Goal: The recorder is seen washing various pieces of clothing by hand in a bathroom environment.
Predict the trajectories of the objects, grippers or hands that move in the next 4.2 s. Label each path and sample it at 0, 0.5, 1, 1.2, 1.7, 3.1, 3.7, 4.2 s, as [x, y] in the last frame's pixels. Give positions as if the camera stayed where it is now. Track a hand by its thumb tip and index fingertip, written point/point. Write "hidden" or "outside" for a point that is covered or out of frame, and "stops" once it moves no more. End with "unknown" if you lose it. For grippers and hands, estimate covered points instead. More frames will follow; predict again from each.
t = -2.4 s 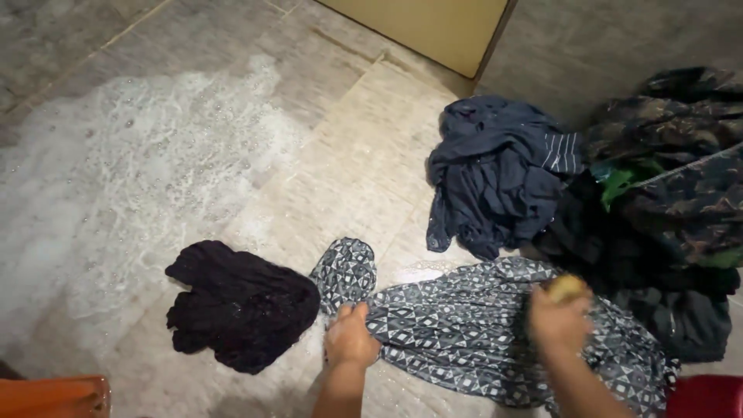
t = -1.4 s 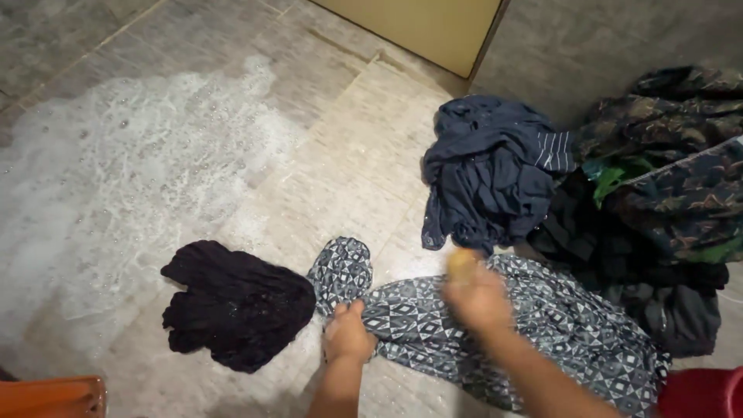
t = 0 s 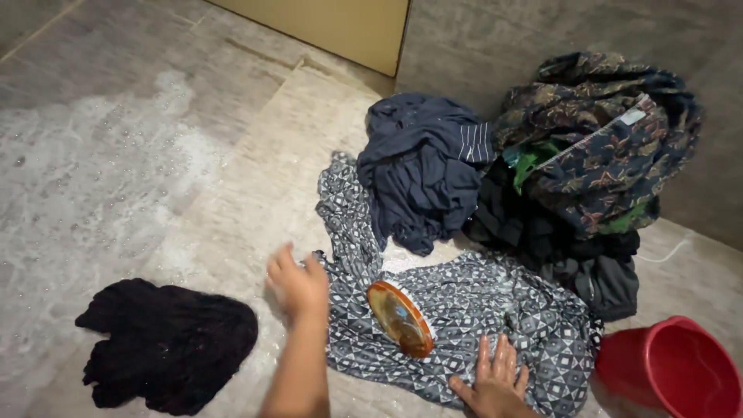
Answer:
black-and-white patterned garment: [464, 319] [463, 326] [432, 324] [441, 321] [432, 316] [438, 343] [425, 345] [450, 336]
yellow-orange scrub brush: [401, 317] [391, 305] [432, 264] [354, 284] [331, 280] [405, 337] [378, 227] [394, 264]
left hand: [311, 258]/[290, 245] [379, 343]/[367, 298] [402, 372]/[391, 346] [351, 370]/[344, 364] [345, 349]/[307, 320] [365, 373]/[364, 296] [381, 383]/[377, 352] [376, 382]/[372, 351]
right hand: [452, 381]/[487, 337] [391, 331]/[388, 279] [418, 280]/[434, 246] [340, 315]/[359, 255] [312, 306]/[327, 255] [410, 317]/[390, 317] [367, 266]/[370, 227] [369, 283]/[396, 248]

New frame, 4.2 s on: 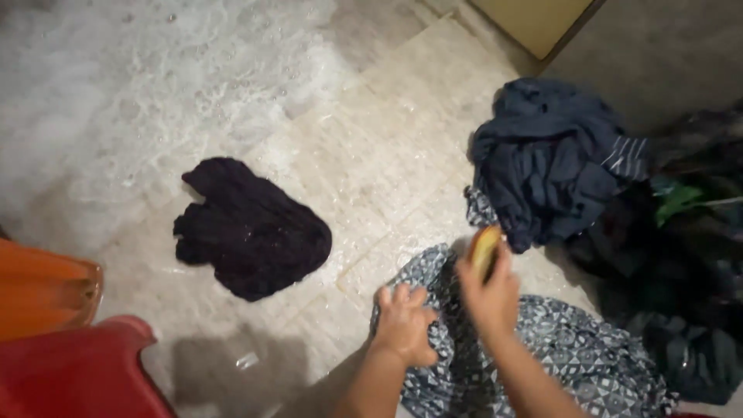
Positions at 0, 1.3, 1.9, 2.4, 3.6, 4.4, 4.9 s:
black-and-white patterned garment: [522, 348] [489, 330] [505, 306] [489, 305] [436, 283] [428, 284] [419, 296]
yellow-orange scrub brush: [483, 253] hidden hidden hidden hidden outside outside
left hand: [428, 357]/[431, 326] [360, 252]/[338, 224] [524, 246]/[471, 212] [475, 310]/[455, 277] [419, 277]/[388, 260] [415, 303]/[394, 281] [415, 270]/[390, 271]
right hand: [461, 262]/[500, 240] [568, 416]/outside [503, 266]/[496, 263] [474, 310]/[480, 305] [432, 272]/[457, 259] [422, 300]/[430, 292] [424, 254]/[428, 259]

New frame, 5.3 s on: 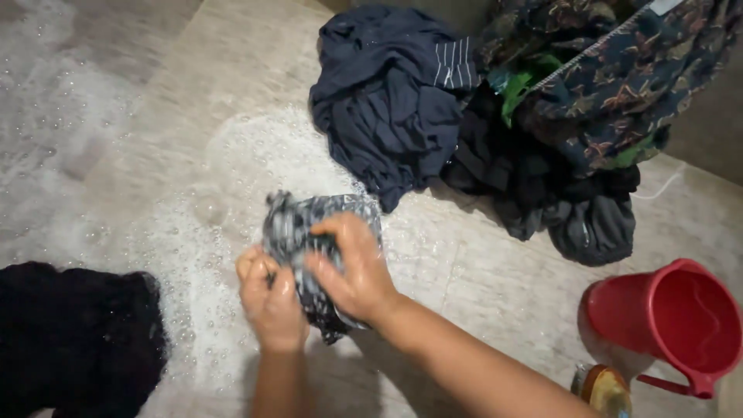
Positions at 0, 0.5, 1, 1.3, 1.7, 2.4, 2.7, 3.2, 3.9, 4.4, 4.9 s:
black-and-white patterned garment: [319, 255] [313, 273] [350, 280] [335, 289] [323, 281] [335, 286] [339, 304] [332, 304] [337, 296] [340, 305] [336, 306]
left hand: [283, 265]/[279, 276] [276, 236]/[267, 209] [324, 269]/[305, 263] [292, 238]/[290, 253] [293, 299]/[290, 303] [295, 281]/[294, 269] [295, 269]/[298, 277] [280, 254]/[276, 231] [315, 299]/[304, 290] [297, 275]/[298, 282] [286, 271]/[286, 271]
right hand: [311, 246]/[324, 232] [294, 229]/[292, 215] [326, 268]/[332, 253] [306, 227]/[325, 229] [297, 286]/[299, 264] [300, 268]/[309, 269] [300, 263]/[313, 267] [309, 243]/[301, 251] [317, 295]/[326, 284] [304, 270]/[311, 274] [288, 272]/[313, 270]

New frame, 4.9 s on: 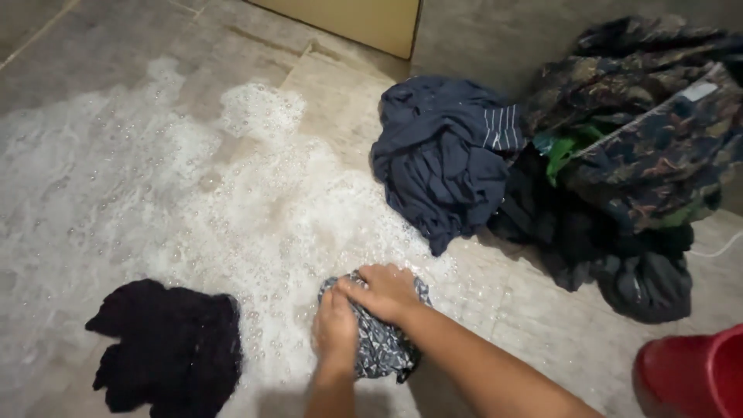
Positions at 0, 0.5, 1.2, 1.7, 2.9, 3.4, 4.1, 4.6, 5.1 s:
black-and-white patterned garment: [376, 329] [387, 350] [494, 183] stops
dark purple leggings: [169, 346] [151, 358] [298, 352] outside outside outside outside outside outside
left hand: [338, 289]/[335, 290] [233, 378]/[198, 360] [362, 368]/[344, 336] outside/[213, 343] outside/[114, 406] outside outside outside outside
right hand: [344, 289]/[363, 291] [409, 343]/[415, 319] [448, 309]/[446, 279] [380, 377]/[377, 309] outside/[212, 305] [286, 364]/[289, 324] outside outside [336, 255]/[328, 242]

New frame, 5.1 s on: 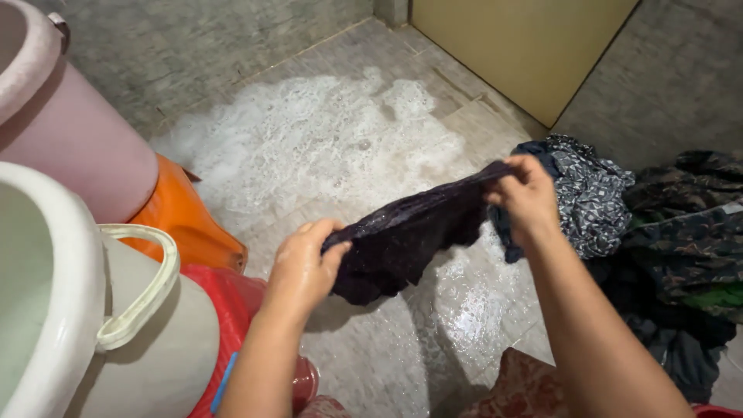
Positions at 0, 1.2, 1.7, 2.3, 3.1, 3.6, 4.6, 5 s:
dark purple leggings: [406, 238] [384, 221] [387, 215] [414, 195] [362, 223] [408, 238] [393, 240] [451, 154]
left hand: [342, 244]/[334, 225] [334, 194]/[341, 152] [222, 204]/[216, 190] [298, 238]/[267, 194] [279, 198]/[325, 182] [362, 259]/[356, 243] [449, 171]/[423, 162] [393, 219]/[379, 205]
right hand: [495, 177]/[494, 170] [401, 257]/[398, 236] [532, 140]/[523, 136] [593, 32]/[586, 19] [436, 217]/[399, 239] [418, 121]/[411, 123] [434, 177]/[423, 165] outside

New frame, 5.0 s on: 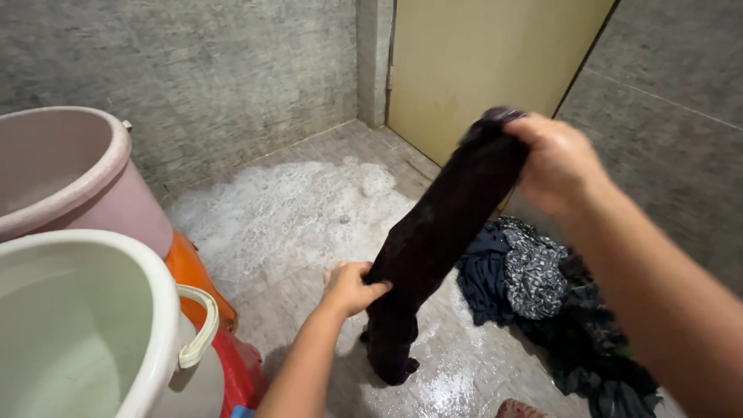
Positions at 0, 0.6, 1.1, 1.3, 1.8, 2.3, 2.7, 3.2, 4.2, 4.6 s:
yellow-orange scrub brush: hidden hidden hidden hidden hidden hidden outside outside [591, 390] [483, 326]
dark purple leggings: [430, 238] [431, 255] [427, 162] [417, 119] [400, 276] [404, 305] [430, 303] [430, 303] [427, 321] [422, 316]
left hand: [388, 287]/[377, 276] [310, 217]/[305, 201] [341, 59]/[371, 84] [342, 64]/[368, 83] [378, 296]/[384, 274] [460, 383]/[462, 379] [418, 342]/[414, 329] [437, 339]/[439, 311] [426, 373]/[411, 319] [426, 375]/[413, 320]
right hand: [516, 120]/[508, 122] [626, 151]/[616, 136] [620, 40]/[594, 72] unknown

